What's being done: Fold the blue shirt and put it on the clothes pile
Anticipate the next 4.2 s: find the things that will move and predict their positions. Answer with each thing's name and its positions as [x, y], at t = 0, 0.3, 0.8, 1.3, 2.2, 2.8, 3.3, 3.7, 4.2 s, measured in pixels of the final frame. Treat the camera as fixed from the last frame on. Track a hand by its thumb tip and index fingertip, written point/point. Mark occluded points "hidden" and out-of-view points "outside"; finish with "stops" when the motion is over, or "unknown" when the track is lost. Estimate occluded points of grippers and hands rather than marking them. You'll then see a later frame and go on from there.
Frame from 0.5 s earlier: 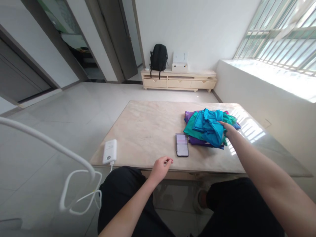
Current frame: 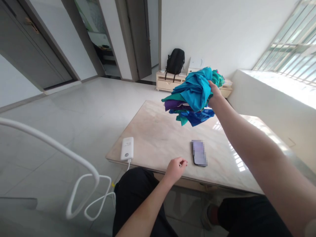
blue shirt: hidden [172, 115] [166, 124] [160, 118] [200, 172] [188, 233] [166, 111] [161, 122] [161, 122]
teal green shirt: hidden [149, 118] [141, 123] [141, 123] [190, 171] [169, 164] [176, 172] [185, 183] outside
left hand: [186, 162]/[188, 164] [185, 162]/[188, 164] [190, 165]/[193, 166] [190, 168]/[193, 170] [187, 152]/[190, 150] [159, 141]/[170, 143] unknown

